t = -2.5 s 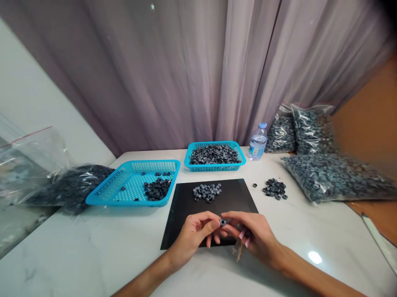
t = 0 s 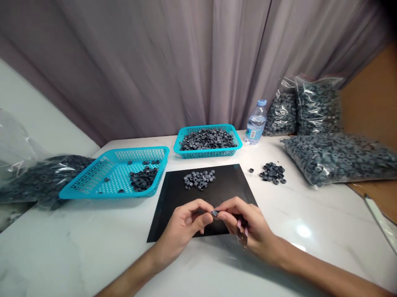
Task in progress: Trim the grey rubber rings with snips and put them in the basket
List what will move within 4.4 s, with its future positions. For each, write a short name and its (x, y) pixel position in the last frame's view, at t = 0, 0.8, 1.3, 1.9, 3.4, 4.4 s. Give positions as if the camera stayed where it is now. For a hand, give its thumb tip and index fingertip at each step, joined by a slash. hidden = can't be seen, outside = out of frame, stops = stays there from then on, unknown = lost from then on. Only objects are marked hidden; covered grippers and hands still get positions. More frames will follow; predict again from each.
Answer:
left hand: (217, 215)/(216, 218) (215, 220)/(213, 217) (213, 219)/(212, 220) (212, 218)/(211, 221) (215, 214)/(213, 212) (215, 211)/(226, 222)
right hand: (221, 217)/(219, 218) (221, 220)/(217, 220) (223, 220)/(218, 220) (221, 218)/(218, 216) (221, 222)/(214, 206) (221, 217)/(217, 216)

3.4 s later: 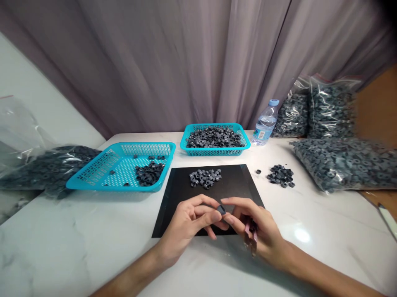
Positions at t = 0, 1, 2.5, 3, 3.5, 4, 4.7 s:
pink-handled metal snips: (251, 233) (249, 230) (245, 227) (247, 227) (249, 220) (239, 219) (239, 223)
grey rubber ring: (221, 210) (221, 209) (219, 209) (221, 209) (174, 174) hidden hidden
grey rubber ring: hidden hidden hidden hidden hidden (192, 185) (200, 195)
left hand: (224, 213)/(221, 211) (223, 209)/(233, 222) (217, 207)/(219, 217) (220, 215)/(217, 210) (172, 179)/(174, 178) (189, 188)/(191, 185) (201, 191)/(197, 193)
right hand: (228, 221)/(221, 204) (228, 217)/(223, 215) (226, 216)/(216, 208) (228, 214)/(220, 211) (232, 205)/(221, 202) (226, 203)/(221, 210) (225, 206)/(221, 212)

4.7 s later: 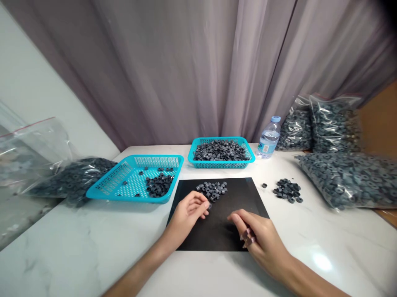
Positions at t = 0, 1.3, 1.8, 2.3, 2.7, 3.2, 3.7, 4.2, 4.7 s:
pink-handled metal snips: (248, 237) (256, 244) (256, 238) (255, 238) (256, 236) (257, 236) (258, 237) (256, 236) (254, 237)
grey rubber ring: (209, 206) (228, 223) (229, 221) (228, 221) (230, 221) (229, 220) (229, 222) (230, 218) (230, 219)
left hand: (210, 202)/(206, 204) (227, 215)/(231, 221) (226, 212)/(230, 221) (226, 218)/(228, 222) (228, 224)/(230, 222) (229, 225)/(228, 219) (227, 223)/(227, 222) (228, 220)/(229, 220) (227, 216)/(231, 223)
right hand: (234, 218)/(229, 224) (235, 229)/(230, 226) (236, 226)/(232, 226) (235, 225)/(231, 228) (235, 222)/(233, 227) (236, 224)/(230, 223) (236, 226)/(230, 222) (235, 225)/(231, 217) (235, 225)/(228, 216)

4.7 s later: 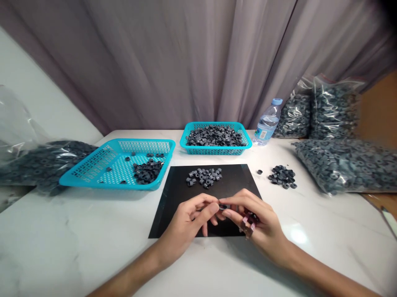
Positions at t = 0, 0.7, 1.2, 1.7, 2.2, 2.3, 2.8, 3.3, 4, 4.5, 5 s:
pink-handled metal snips: (247, 225) (250, 224) (248, 226) (248, 224) (242, 239) (243, 238) (239, 237) (234, 219) (230, 223) (231, 222) (243, 217)
grey rubber ring: (223, 207) (223, 205) (218, 205) (148, 165) hidden hidden hidden hidden hidden hidden hidden
grey rubber ring: hidden hidden hidden hidden (191, 183) (191, 183) (196, 187) (209, 199) (205, 195) (210, 198) (217, 202)
left hand: (220, 204)/(223, 211) (221, 204)/(221, 219) (218, 201)/(219, 209) (147, 167)/(146, 171) (181, 182)/(183, 183) (187, 187)/(187, 189) (193, 190)/(194, 194) (204, 205)/(207, 206) (201, 199)/(205, 200) (204, 201)/(208, 204) (215, 208)/(210, 201)
right hand: (228, 213)/(221, 204) (228, 212)/(222, 203) (227, 214)/(219, 205) (229, 210)/(219, 207) (226, 218)/(215, 216) (226, 218)/(215, 216) (225, 215)/(215, 214) (223, 208)/(218, 205) (223, 211)/(216, 209) (223, 209)/(216, 207) (225, 207)/(223, 202)

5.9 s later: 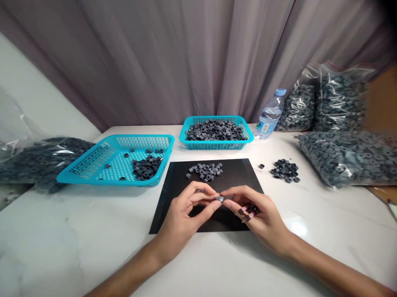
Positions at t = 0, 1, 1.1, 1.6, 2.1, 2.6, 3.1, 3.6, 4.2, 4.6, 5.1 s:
pink-handled metal snips: (246, 214) (247, 213) (247, 213) (248, 217) (244, 206) (243, 208) (245, 220) (245, 219) (247, 220) (248, 220) (250, 221)
grey rubber ring: (220, 199) (222, 199) (222, 200) (222, 208) (146, 161) hidden hidden hidden hidden hidden hidden
grey rubber ring: hidden hidden hidden (202, 189) (202, 189) (203, 192) (219, 202) (219, 205) (220, 203) (221, 204) (220, 206)
left hand: (217, 203)/(214, 197) (220, 200)/(223, 206) (219, 197)/(224, 207) (222, 203)/(222, 214) (144, 163)/(139, 168) (204, 195)/(204, 195) (220, 203)/(218, 207) (221, 205)/(217, 210) (220, 201)/(219, 202) (221, 198)/(219, 209) (220, 199)/(221, 211)
right hand: (228, 204)/(222, 199) (228, 203)/(225, 203) (228, 202)/(225, 203) (227, 206)/(223, 209) (233, 189)/(229, 194) (231, 193)/(228, 197) (224, 209)/(218, 198) (226, 211)/(225, 213) (225, 207)/(225, 207) (226, 209)/(219, 201) (228, 210)/(221, 204)

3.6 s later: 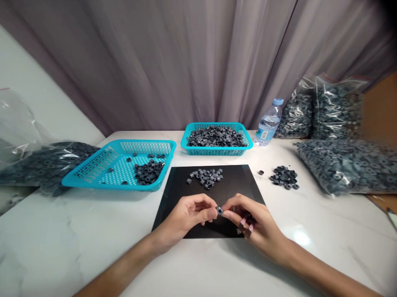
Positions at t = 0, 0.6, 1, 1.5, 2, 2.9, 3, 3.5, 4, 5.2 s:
pink-handled metal snips: (246, 225) (248, 226) (248, 226) (251, 227) (252, 228) (251, 207) (241, 201) (239, 207) (237, 211) (238, 215)
left hand: (222, 211)/(218, 215) (220, 206)/(220, 208) (221, 204)/(220, 214) (221, 205)/(222, 217) (224, 209)/(220, 212) (221, 206)/(217, 205) (221, 206)/(216, 204) (222, 209)/(215, 205) (226, 216)/(217, 209) (230, 223)/(217, 213)
right hand: (226, 216)/(225, 218) (226, 213)/(226, 213) (227, 215)/(220, 207) (228, 216)/(221, 210) (231, 214)/(220, 206) (237, 203)/(231, 198) (241, 202)/(229, 198) (242, 198)/(245, 218) (243, 199)/(246, 219) (245, 204)/(251, 224)

